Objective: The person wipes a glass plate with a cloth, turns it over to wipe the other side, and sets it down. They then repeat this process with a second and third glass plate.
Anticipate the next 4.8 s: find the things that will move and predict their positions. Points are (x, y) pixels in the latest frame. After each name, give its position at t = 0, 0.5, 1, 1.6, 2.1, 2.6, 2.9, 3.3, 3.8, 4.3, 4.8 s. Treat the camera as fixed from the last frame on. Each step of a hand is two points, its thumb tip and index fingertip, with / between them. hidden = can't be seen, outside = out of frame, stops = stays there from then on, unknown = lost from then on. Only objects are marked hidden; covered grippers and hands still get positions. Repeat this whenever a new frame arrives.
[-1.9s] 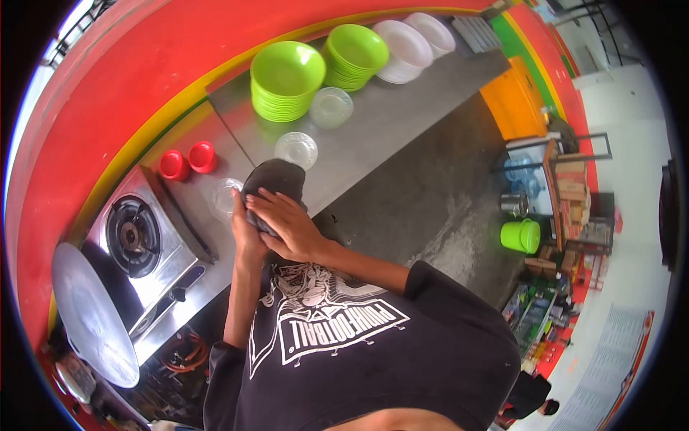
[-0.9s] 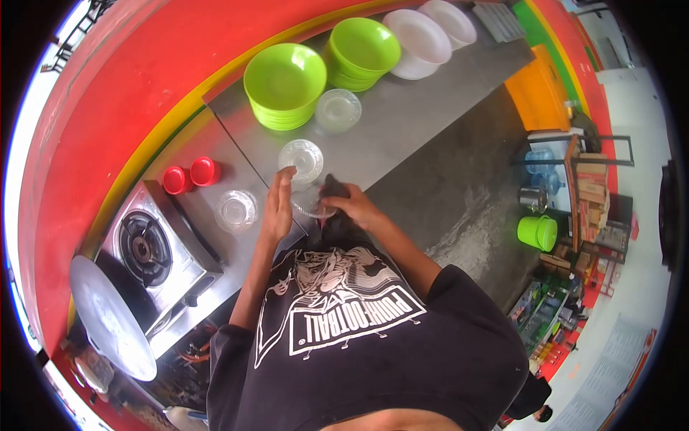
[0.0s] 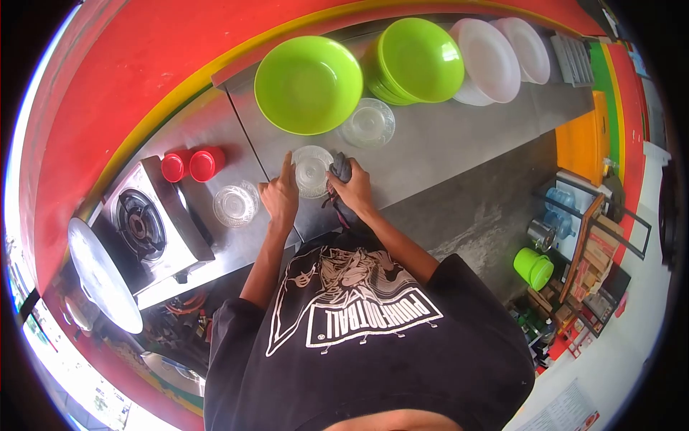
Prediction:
dark grey and pink cloth: (339, 176) (334, 178) (340, 204) (319, 229) (241, 267) (268, 250) (241, 260) (263, 245) (264, 238) (238, 267) (230, 269)
clear glass plate: (312, 171) (291, 177) (300, 183) stops
clear glass plate: (236, 204) (236, 204) (236, 204) (228, 208) (235, 226) (245, 251) (255, 280) (246, 252) (252, 255) stops
left hand: (292, 168)/(289, 154) (282, 171)/(277, 161) (251, 200)/(224, 190) (249, 217)/(213, 197) (238, 249)/(257, 233) (219, 259)/(249, 238) (237, 266)/(253, 246) (231, 267)/(251, 258) (229, 264)/(251, 248) (217, 251)/(238, 237) (227, 249)/(247, 231)
right hand: (329, 172)/(341, 167) (323, 169)/(332, 167) (351, 184)/(348, 184) (331, 210)/(324, 208) (235, 266)/(225, 247) (259, 235)/(266, 220) (229, 262)/(233, 239) (247, 224)/(250, 212) (243, 225)/(252, 206) (239, 267)/(229, 249) (229, 270)/(216, 253)

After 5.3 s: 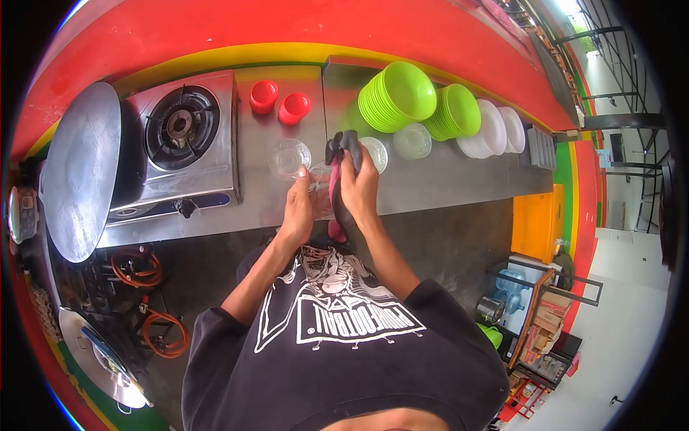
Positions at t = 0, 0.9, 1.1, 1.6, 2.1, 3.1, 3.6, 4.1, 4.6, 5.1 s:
dark grey and pink cloth: (343, 175) (338, 180) (335, 178) (320, 178) (314, 204) (296, 186) (300, 221) (312, 190) (315, 203) (330, 170)
clear glass plate: (321, 190) (305, 185) (309, 184) (300, 195) (313, 187) (292, 200) (308, 188) (296, 193) (289, 192) (310, 205)
left hand: (302, 170)/(328, 176) (272, 164)/(289, 176) (286, 168)/(303, 168) (268, 173)/(299, 153) (282, 170)/(324, 153) (259, 179)/(305, 148) (273, 178)/(319, 154) (266, 183)/(303, 144) (245, 168)/(287, 160) (288, 174)/(296, 190)
right hand: (344, 157)/(349, 141) (352, 177)/(337, 171) (325, 186)/(327, 174) (300, 204)/(297, 176) (302, 222)/(287, 196) (303, 190)/(285, 172) (305, 228)/(287, 214) (317, 199)/(305, 175) (310, 203)/(314, 176) (314, 167)/(320, 153)

